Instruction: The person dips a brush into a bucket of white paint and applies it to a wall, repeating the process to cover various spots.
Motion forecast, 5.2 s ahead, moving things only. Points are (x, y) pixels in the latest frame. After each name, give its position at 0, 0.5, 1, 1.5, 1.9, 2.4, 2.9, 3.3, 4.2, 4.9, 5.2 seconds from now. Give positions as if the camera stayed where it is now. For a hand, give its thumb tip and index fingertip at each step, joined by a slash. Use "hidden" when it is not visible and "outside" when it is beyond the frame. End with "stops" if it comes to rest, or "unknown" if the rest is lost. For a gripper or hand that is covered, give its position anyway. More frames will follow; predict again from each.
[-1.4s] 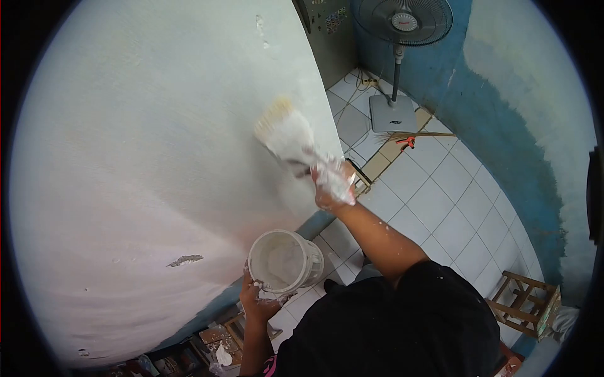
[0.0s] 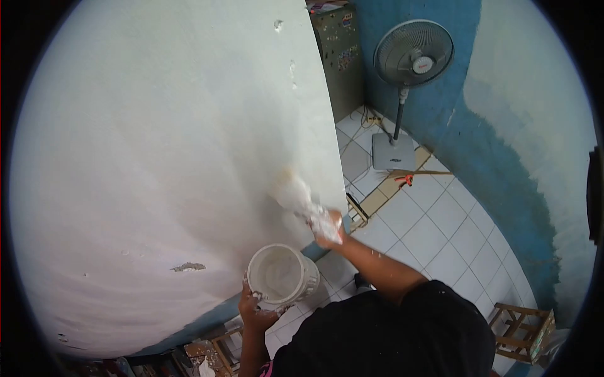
wide paint-covered brush: (302, 201) (287, 171) (329, 151) (331, 189) (315, 209) (288, 195) (265, 209) (285, 247) (304, 170) (312, 171) (328, 211)
white plastic paint bucket: (281, 274) (281, 265) (283, 263) (289, 262) (288, 273) (263, 300) (232, 339) (222, 347) (258, 298) (274, 289) (273, 301)
left hand: (289, 300)/(268, 283) (293, 292)/(262, 268) (293, 288)/(270, 271) (299, 286)/(276, 269) (296, 297)/(277, 284) (273, 321)/(252, 307) (244, 357)/(223, 343) (234, 365)/(214, 349) (269, 320)/(249, 304) (285, 312)/(263, 298) (284, 323)/(262, 312)
right hand: (309, 223)/(304, 217) (299, 198)/(293, 185) (330, 180)/(326, 176) (329, 201)/(325, 195) (316, 224)/(313, 216) (289, 212)/(287, 211) (262, 220)/(264, 210) (283, 246)/(284, 239) (299, 186)/(299, 185) (311, 183)/(310, 178) (326, 211)/(324, 209)

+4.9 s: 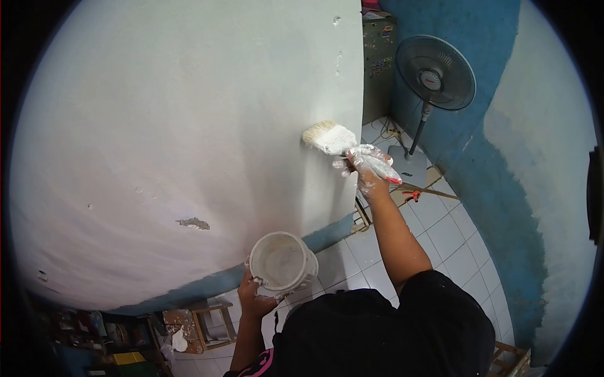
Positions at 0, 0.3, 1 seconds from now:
wide paint-covered brush: (347, 148) (347, 197) (327, 216)
white plastic paint bucket: (282, 262) (278, 275) (273, 287)
left hand: (289, 288)/(269, 270) (285, 300)/(264, 284) (277, 311)/(257, 289)
right hand: (345, 159)/(344, 155) (345, 197)/(343, 195) (321, 220)/(320, 217)

